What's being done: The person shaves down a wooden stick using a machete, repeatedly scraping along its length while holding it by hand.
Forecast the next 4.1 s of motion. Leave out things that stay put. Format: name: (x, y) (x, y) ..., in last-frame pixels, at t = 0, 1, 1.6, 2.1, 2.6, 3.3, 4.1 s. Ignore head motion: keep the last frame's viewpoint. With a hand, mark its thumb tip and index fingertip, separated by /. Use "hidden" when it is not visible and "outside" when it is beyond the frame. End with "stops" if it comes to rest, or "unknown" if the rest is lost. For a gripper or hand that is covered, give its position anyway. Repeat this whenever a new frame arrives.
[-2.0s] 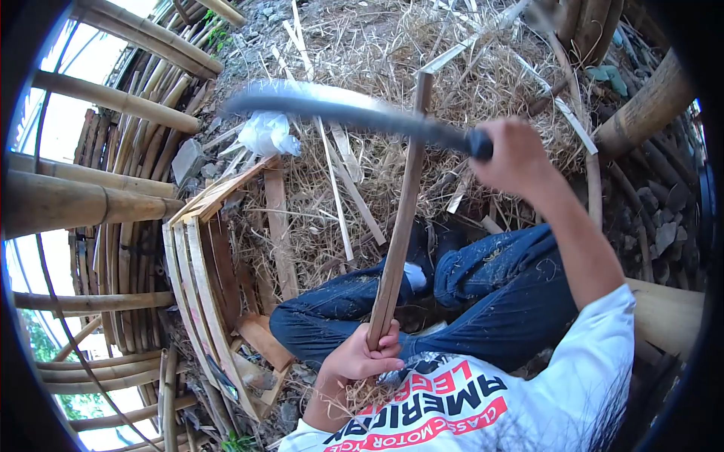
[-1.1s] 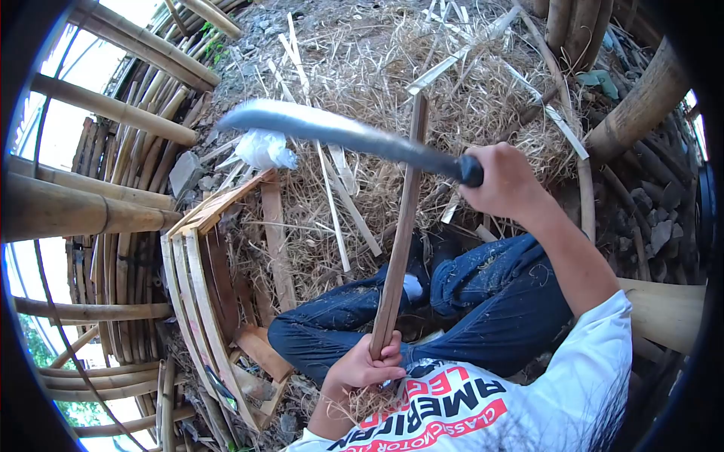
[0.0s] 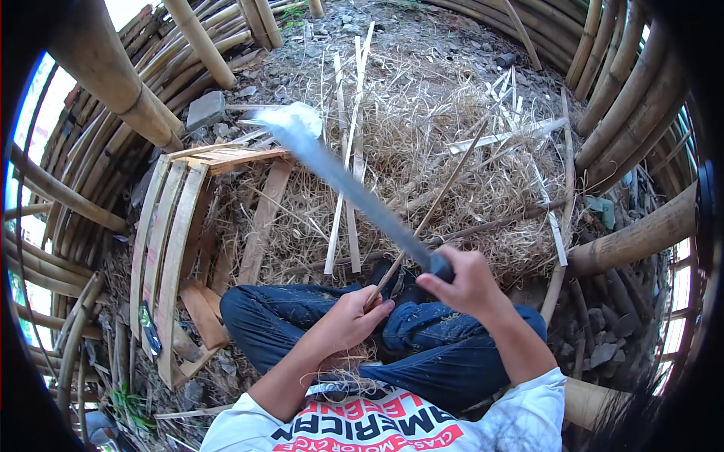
machete with black handle: (368, 203) (391, 194) (346, 239) (421, 172) (423, 165) (360, 220) (386, 188)
long flat wooden stick: (428, 217) (406, 228) (396, 235) (402, 240) (399, 240) (404, 243) (399, 236)
left hand: (392, 305)/(376, 311) (369, 305)/(364, 312) (362, 307)/(361, 315) (365, 313)/(362, 318) (360, 318)/(359, 323) (365, 321)/(362, 330) (361, 315)/(356, 324)
right hand: (416, 280)/(436, 266) (439, 261)/(461, 243) (408, 296)/(428, 270) (447, 248)/(470, 240) (448, 242)/(473, 239) (413, 296)/(435, 272) (428, 267)/(451, 249)

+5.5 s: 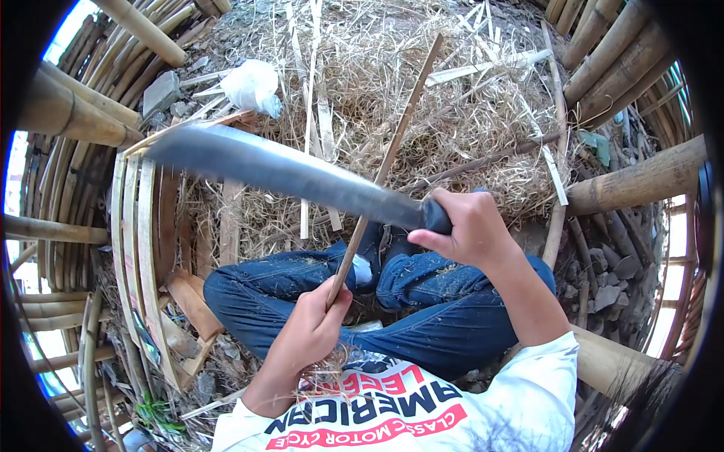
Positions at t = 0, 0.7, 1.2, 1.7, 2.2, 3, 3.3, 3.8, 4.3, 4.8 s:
machete with black handle: (328, 186) (369, 130) (349, 179) (373, 122) (345, 178) (395, 116) (398, 106) (416, 109) (316, 239) (344, 162)
long flat wooden stick: (382, 175) (386, 184) (385, 179) (379, 190) (382, 202) (389, 227) (378, 229) (389, 204) (365, 181) (367, 162)
left hand: (346, 291)/(344, 305) (347, 313)/(344, 319) (341, 322)/(341, 329) (340, 330)/(338, 339) (339, 349)/(337, 349) (349, 347)/(342, 345) (343, 340)/(338, 340) (339, 315)/(331, 319) (329, 300)/(320, 303) (324, 296)/(316, 299)
right hand: (406, 239)/(444, 218) (440, 206)/(472, 200) (431, 219)/(471, 205) (442, 192)/(474, 192) (441, 214)/(475, 201) (452, 185)/(483, 194) (447, 169)/(480, 179) (465, 174)/(494, 184) (385, 269)/(423, 239) (424, 214)/(460, 202)

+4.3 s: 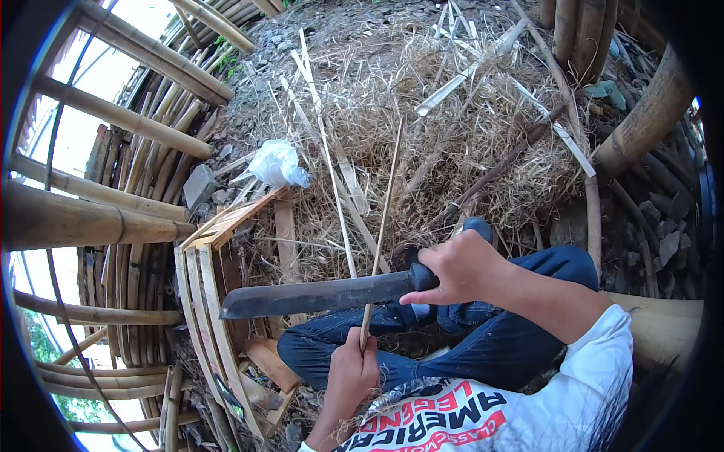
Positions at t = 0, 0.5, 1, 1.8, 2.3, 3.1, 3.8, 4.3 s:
machete with black handle: (345, 293) (349, 226) (372, 163) (378, 133) (377, 145) (340, 287) (346, 233) (343, 254)
long flat wooden stick: (381, 232) (374, 216) (378, 231) (389, 231) (390, 234) (385, 227) (377, 224) (388, 229)
left hand: (372, 339)/(366, 342) (365, 336)/(359, 340) (367, 344)/(360, 349) (367, 349)/(360, 353) (366, 351)/(360, 352) (368, 328)/(358, 333) (364, 328)/(356, 332) (369, 332)/(360, 335)
right hand: (406, 304)/(441, 268) (426, 250)/(464, 226) (443, 212)/(480, 208) (443, 199)/(479, 199) (453, 199)/(485, 201) (405, 309)/(441, 279) (418, 253)/(455, 234) (411, 270)/(449, 245)

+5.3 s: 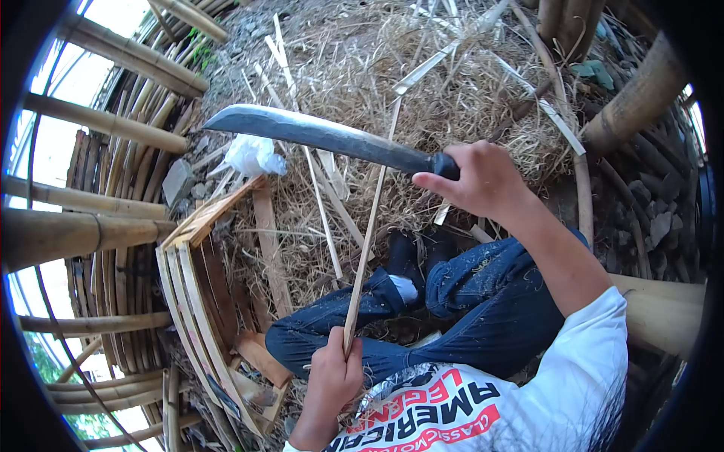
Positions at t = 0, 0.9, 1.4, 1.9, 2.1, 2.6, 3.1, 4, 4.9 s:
machete with black handle: (348, 141) (344, 182) (353, 183) (325, 285) (337, 302) (329, 259) (334, 277) (343, 201) (333, 237)
long flat wooden stick: (370, 224) (379, 231) (377, 228) (374, 203) (377, 201) (369, 210) (371, 214) (377, 227) (380, 231)
left hand: (358, 340)/(349, 344) (362, 353)/(356, 358) (363, 342)/(358, 346) (378, 346)/(374, 327) (375, 354)/(371, 330) (375, 364)/(363, 339) (371, 382)/(365, 354) (382, 390)/(369, 367) (377, 401)/(366, 377)
right hand: (414, 193)/(459, 185) (429, 220)/(463, 205) (421, 218)/(460, 206) (397, 299)/(430, 262) (403, 302)/(432, 264) (403, 279)/(438, 240) (408, 278)/(441, 240) (420, 223)/(455, 197) (418, 246)/(452, 215)

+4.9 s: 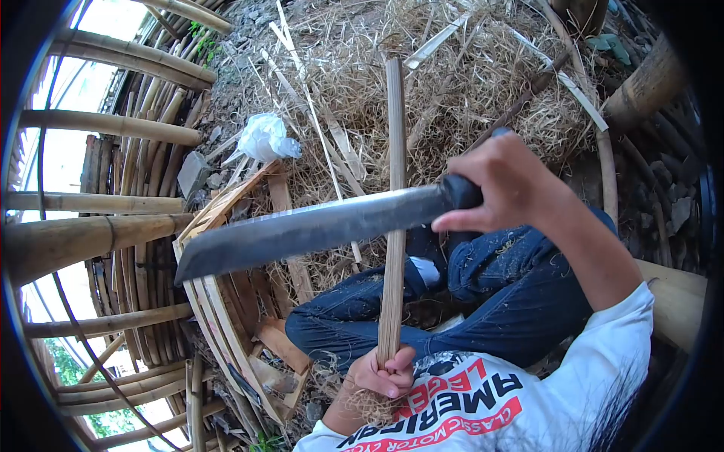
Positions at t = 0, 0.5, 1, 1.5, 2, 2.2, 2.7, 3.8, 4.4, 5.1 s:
machete with black handle: (345, 221) (366, 124) (365, 144) (367, 97) (350, 276) (333, 234) (343, 122) (360, 92) (347, 131) (344, 212)
long flat wooden stick: (397, 212) (416, 221) (424, 231) (411, 228) (397, 217) (383, 214) (365, 226) (367, 259) (359, 252) (355, 246)
left hand: (394, 394)/(383, 368) (402, 393)/(389, 367) (402, 405)/(393, 379) (396, 401)/(389, 376) (390, 378)/(386, 353) (383, 375)/(378, 346) (362, 387)/(364, 356) (361, 398)/(361, 370) (364, 399)/(363, 371) (361, 383)/(362, 357)
right hand: (437, 229)/(474, 194) (450, 166)/(492, 156) (461, 175)/(503, 159) (451, 140)/(490, 144) (449, 271)/(456, 248) (446, 254)/(440, 232) (435, 195)/(435, 177) (446, 170)/(449, 174) (443, 193)/(445, 200) (430, 249)/(430, 239)

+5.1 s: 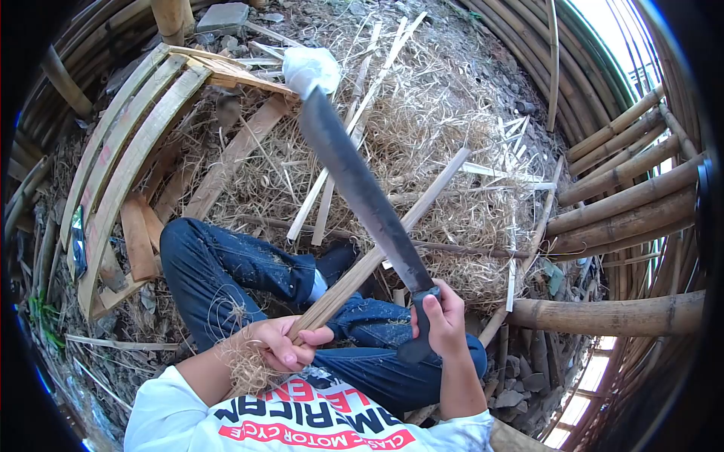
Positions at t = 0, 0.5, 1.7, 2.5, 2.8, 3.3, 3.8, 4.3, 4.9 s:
machete with black handle: (379, 215) (430, 204) (368, 225) (403, 222) (376, 222) (398, 220) (385, 229) (385, 233) (372, 235)
long flat wooden stick: (382, 249) (382, 257) (361, 264) (361, 261) (354, 260) (351, 263) (343, 266) (347, 270) (342, 272)
right hand: (428, 294)/(415, 285) (437, 286)/(422, 287) (418, 291)/(407, 288) (426, 282)/(414, 288) (411, 290)/(401, 292) (411, 289)/(403, 291) (402, 296)/(390, 297) (406, 297)/(398, 298) (401, 294)/(394, 298)

